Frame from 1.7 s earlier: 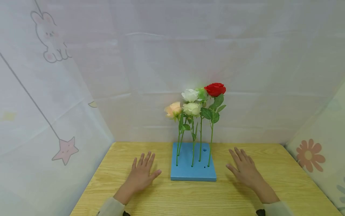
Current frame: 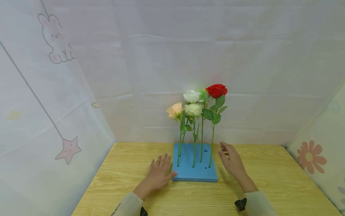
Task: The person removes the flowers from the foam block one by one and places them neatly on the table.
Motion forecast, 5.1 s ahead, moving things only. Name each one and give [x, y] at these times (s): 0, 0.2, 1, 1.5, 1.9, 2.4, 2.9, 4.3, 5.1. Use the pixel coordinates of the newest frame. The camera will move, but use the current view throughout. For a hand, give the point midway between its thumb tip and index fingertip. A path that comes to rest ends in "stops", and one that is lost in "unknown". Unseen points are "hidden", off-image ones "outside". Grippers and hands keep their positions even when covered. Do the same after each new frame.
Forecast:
red rose: [214, 121] [214, 121] [214, 121] [214, 121] [214, 121] [215, 121] [217, 118] [230, 122] [244, 132]
right hand: [215, 146] [214, 146] [210, 143] [208, 142] [206, 142] [206, 143] [207, 140] [222, 146] [240, 158]

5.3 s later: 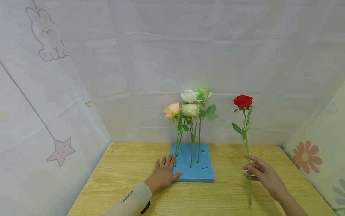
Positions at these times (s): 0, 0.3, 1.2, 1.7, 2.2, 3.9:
red rose: [245, 136] [250, 140] [267, 151] [273, 155] [278, 160] hidden
right hand: [242, 161] [248, 165] [271, 176] [278, 180] [283, 184] unknown

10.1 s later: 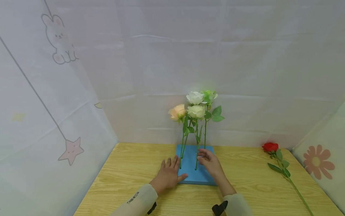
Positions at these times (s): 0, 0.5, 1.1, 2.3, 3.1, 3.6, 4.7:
cream rose: [197, 134] [197, 134] [197, 134] [207, 130] [218, 135] [224, 141] [239, 154]
right hand: [193, 154] [191, 153] [190, 154] [195, 150] [209, 156] [217, 163] [236, 175]

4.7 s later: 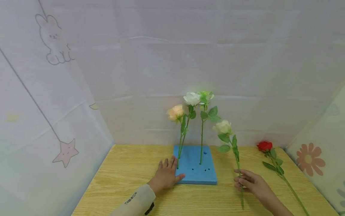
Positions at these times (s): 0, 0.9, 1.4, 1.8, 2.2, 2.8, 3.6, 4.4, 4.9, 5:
cream rose: [236, 153] [255, 156] [261, 158] [266, 163] [268, 164] [265, 169] [262, 168] stops
right hand: [232, 174] [251, 178] [260, 181] [265, 182] [269, 183] [271, 182] [269, 182] [264, 170] [248, 167] [246, 166]

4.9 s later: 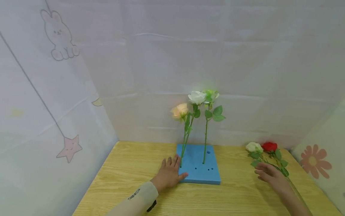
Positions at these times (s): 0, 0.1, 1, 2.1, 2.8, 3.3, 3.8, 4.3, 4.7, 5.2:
right hand: [253, 168] [250, 167] [222, 160] [203, 154] [195, 152] [191, 150] [187, 150] [183, 148] [180, 148] [177, 146]

